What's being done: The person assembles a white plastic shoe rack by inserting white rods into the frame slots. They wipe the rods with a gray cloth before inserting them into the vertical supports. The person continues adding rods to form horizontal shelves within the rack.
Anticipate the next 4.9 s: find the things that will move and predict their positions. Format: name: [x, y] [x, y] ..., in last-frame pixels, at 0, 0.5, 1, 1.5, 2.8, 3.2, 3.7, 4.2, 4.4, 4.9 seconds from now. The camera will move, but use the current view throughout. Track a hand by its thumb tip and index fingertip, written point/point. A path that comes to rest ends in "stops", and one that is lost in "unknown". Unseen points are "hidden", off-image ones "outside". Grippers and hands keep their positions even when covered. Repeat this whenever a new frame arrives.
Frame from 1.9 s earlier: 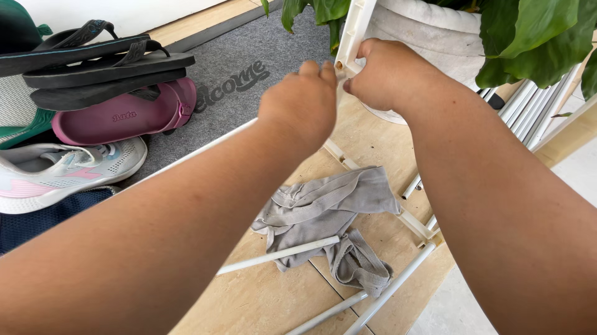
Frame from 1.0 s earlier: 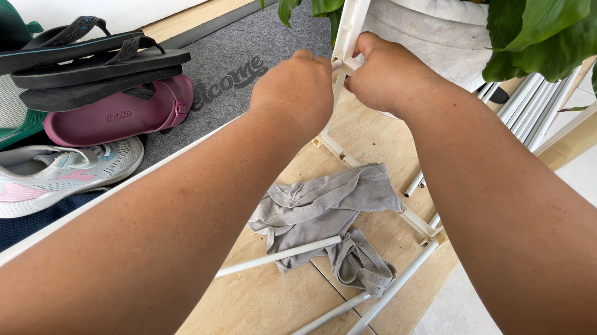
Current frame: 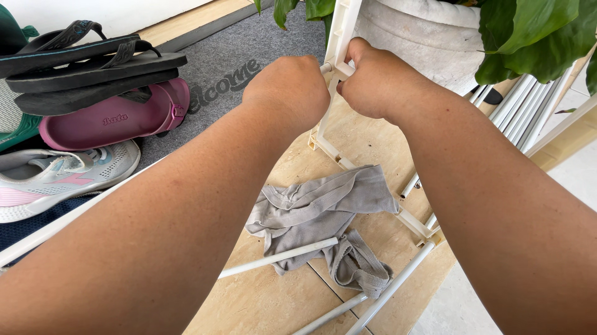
white rod: [135, 177] [322, 68] [323, 67] [147, 172] [95, 197] [95, 197] [110, 190] [147, 173] [141, 171] [107, 184]
white plastic rack side frame: [353, 76] [352, 76] [349, 75] [348, 74] [339, 106] [270, 147] hidden hidden hidden hidden
left hand: [311, 88]/[306, 83] [312, 84]/[304, 79] [305, 76]/[318, 92] [291, 96]/[270, 94] outside outside outside outside outside outside
right hand: [341, 89]/[345, 61] [343, 89]/[346, 60] [344, 89]/[350, 55] [339, 79]/[350, 56] [326, 75]/[345, 36] [39, 275]/[1, 242] outside outside outside outside

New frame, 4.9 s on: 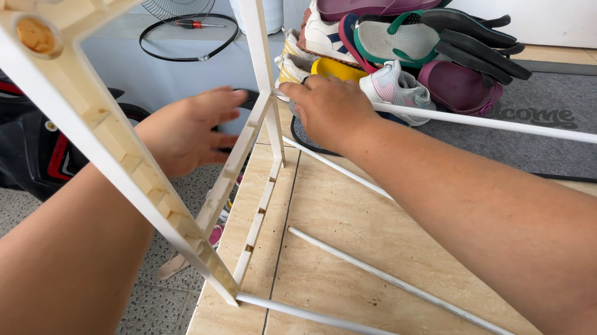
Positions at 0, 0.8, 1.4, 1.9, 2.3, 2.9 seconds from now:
white rod: [485, 123] [484, 138] [481, 136] [497, 140] [482, 138] [491, 142]
left hand: [233, 99]/[227, 96] [276, 112]/[277, 75] [276, 111]/[268, 78] [277, 111]/[268, 79] [277, 112]/[265, 77] [281, 116]/[271, 82]

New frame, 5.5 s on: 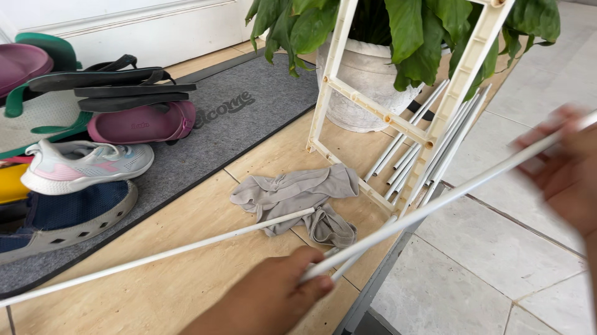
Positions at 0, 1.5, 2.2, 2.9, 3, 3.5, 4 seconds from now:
white rod: [457, 193] [478, 147] [468, 158] hidden hidden hidden hidden
white rod: hidden hidden [460, 167] [458, 163] [484, 151] [490, 252] [284, 253]
left hand: [326, 285]/[322, 271] [417, 262]/[405, 248] [411, 266]/[402, 251] [415, 261]/[403, 248] [410, 263]/[398, 246] [353, 290]/[359, 275] [55, 306]/[1, 319]
right hand: [573, 130]/[559, 118] [472, 193]/[472, 182] [439, 198]/[445, 200] [444, 193]/[437, 185] [452, 199]/[450, 192] [363, 274]/[368, 269] [368, 227]/[362, 236]

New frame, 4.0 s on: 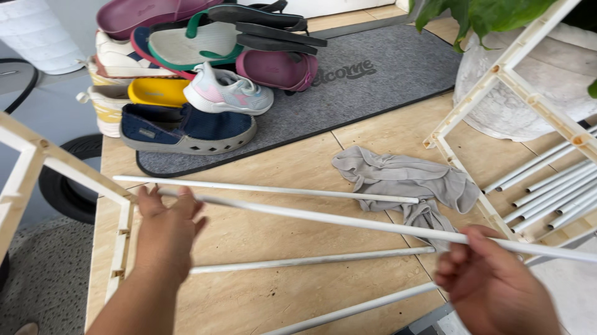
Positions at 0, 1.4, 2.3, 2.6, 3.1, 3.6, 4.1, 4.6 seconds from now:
white rod: [373, 225] [210, 216] [271, 199] [307, 183] [357, 165] [352, 190] [352, 195] [362, 183]
gray cloth: [409, 189] [411, 199] [406, 136] [333, 171] [371, 164] [279, 267] [273, 278] [300, 247]
left hand: [189, 195]/[153, 190] [156, 235]/[156, 234] [217, 217]/[220, 215] [257, 202]/[264, 197] [173, 251]/[178, 250] [245, 244]/[254, 252] [264, 266]/[260, 272] [251, 257]/[244, 255]
right hand: [482, 233]/[471, 241] [392, 178]/[391, 163] [451, 86]/[429, 88] [371, 126]/[356, 132] [409, 113]/[394, 117] [287, 217]/[273, 221] [267, 239]/[259, 243] [307, 204]/[294, 209]

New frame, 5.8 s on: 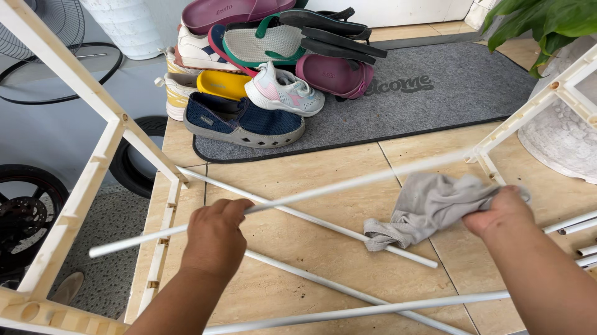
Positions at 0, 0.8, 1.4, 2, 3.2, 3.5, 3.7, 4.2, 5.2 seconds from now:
white rod: [289, 199] [349, 167] [379, 161] [341, 118] [336, 112] [334, 101] [334, 93] [334, 83] [317, 108]
gray cloth: [434, 205] [407, 205] stops
white plastic rack side frame: [79, 195] [79, 195] [79, 195] [90, 186] [93, 172] [94, 174] [93, 174] [90, 182] [93, 177]
left hand: [233, 219]/[247, 207] [261, 179]/[283, 166] [203, 204]/[195, 198] [153, 114]/[103, 119] [160, 108]/[153, 112] [156, 110]/[152, 111] [156, 108]/[153, 108] [156, 106]/[131, 113] [158, 110]/[139, 109]
right hand: [498, 178]/[472, 174] [417, 149]/[409, 154] [438, 149]/[430, 153] [430, 107]/[421, 113] [422, 94]/[414, 103] [427, 78]/[419, 87] [430, 62]/[423, 73] [460, 32]/[445, 52] [395, 121]/[407, 100]

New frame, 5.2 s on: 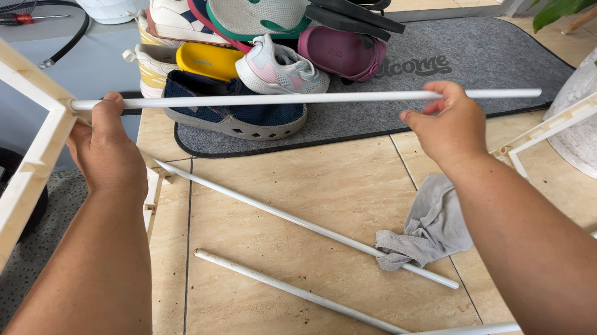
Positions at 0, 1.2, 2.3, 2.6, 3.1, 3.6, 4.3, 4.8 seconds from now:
white rod: [317, 98] [338, 81] [343, 72] [364, 73] [368, 83] [347, 82] [371, 86] [376, 86]
white plastic rack side frame: [555, 126] [555, 126] [555, 126] [555, 126] [555, 126] [555, 126] outside outside
white plastic rack side frame: [23, 191] [25, 201] [22, 199] [19, 202] [24, 194] [129, 131] hidden hidden
left hand: [109, 98]/[87, 94] [135, 92]/[56, 113] [122, 90]/[54, 115] [130, 93]/[56, 112] [141, 87]/[51, 109] [315, 151]/[218, 115] [485, 88]/[472, 78] [479, 87]/[470, 79]
right hand: [409, 114]/[426, 89] [264, 92]/[265, 94] [236, 98]/[224, 78] [241, 92]/[235, 84] [262, 117]/[243, 95] [436, 85]/[435, 52] outside outside

